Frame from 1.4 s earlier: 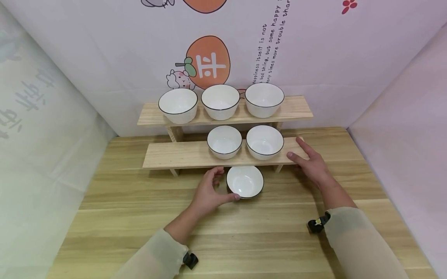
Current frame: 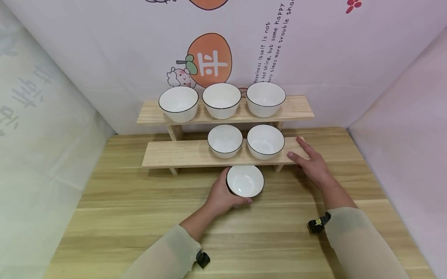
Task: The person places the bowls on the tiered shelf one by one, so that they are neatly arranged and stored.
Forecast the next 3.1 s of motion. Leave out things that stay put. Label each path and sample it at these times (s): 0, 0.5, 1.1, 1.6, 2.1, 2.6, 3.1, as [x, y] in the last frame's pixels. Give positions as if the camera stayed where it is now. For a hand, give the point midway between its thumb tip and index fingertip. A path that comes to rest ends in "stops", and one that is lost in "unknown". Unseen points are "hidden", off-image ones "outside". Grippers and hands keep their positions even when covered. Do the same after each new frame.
white bowl with black rim: [245, 181] [242, 185] [231, 186] [215, 181] [200, 172] [187, 160] [183, 152]
left hand: [247, 184] [244, 188] [232, 189] [216, 183] [203, 175] [190, 162] [187, 153]

